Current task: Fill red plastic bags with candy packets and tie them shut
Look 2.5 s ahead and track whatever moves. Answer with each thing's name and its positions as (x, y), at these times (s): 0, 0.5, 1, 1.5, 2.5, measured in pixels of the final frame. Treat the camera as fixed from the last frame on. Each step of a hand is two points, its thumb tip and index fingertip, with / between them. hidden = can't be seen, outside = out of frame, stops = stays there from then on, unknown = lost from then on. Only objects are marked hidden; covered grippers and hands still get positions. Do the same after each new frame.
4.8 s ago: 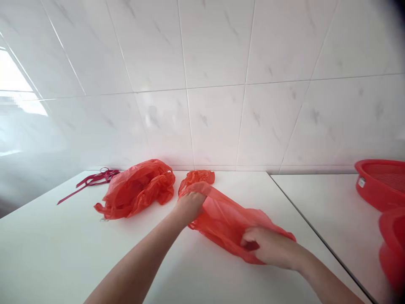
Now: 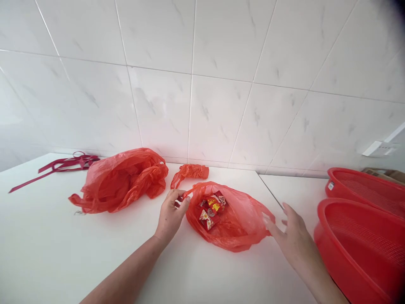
red plastic bag: (225, 218) (231, 201) (228, 223) (234, 225) (230, 220)
left hand: (189, 197)/(189, 199) (185, 156)/(181, 159) (226, 189)/(235, 192) (237, 204)/(241, 193) (222, 192)/(224, 198)
right hand: (267, 215)/(283, 203) (288, 173)/(286, 174) (234, 194)/(221, 180) (239, 177)/(243, 199) (240, 187)/(229, 184)

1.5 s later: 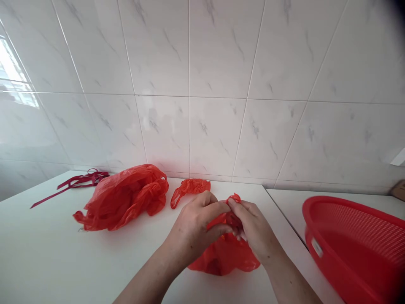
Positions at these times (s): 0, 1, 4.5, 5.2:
red plastic bag: (223, 252) (222, 246) (16, 294) (16, 294)
red plastic bag: (191, 187) (191, 187) (220, 221) (228, 228)
left hand: (229, 227)/(233, 214) (213, 212)/(216, 219) (192, 211)/(192, 214) (218, 233)/(221, 232)
right hand: (227, 197)/(234, 221) (231, 207)/(221, 203) (261, 209)/(262, 209) (225, 230)/(225, 229)

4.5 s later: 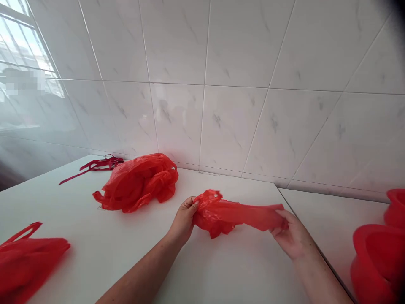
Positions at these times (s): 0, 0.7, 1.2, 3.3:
red plastic bag: (231, 215) (238, 222) (230, 208) (239, 255)
left hand: (201, 201)/(200, 205) (227, 226)/(230, 226) (197, 202)/(195, 200) (212, 242)/(220, 222)
right hand: (274, 208)/(274, 207) (234, 224)/(234, 223) (274, 211)/(274, 209) (262, 258)/(248, 245)

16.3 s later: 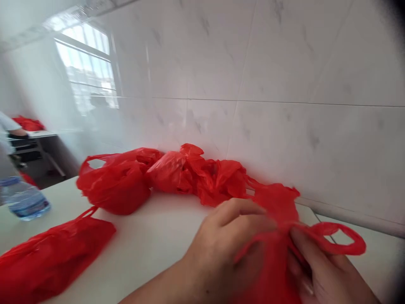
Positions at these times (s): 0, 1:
red plastic bag: (278, 266) (280, 291)
left hand: (256, 243)/(285, 231) (259, 235)/(255, 246)
right hand: (287, 235)/(285, 248) (282, 247)/(271, 224)

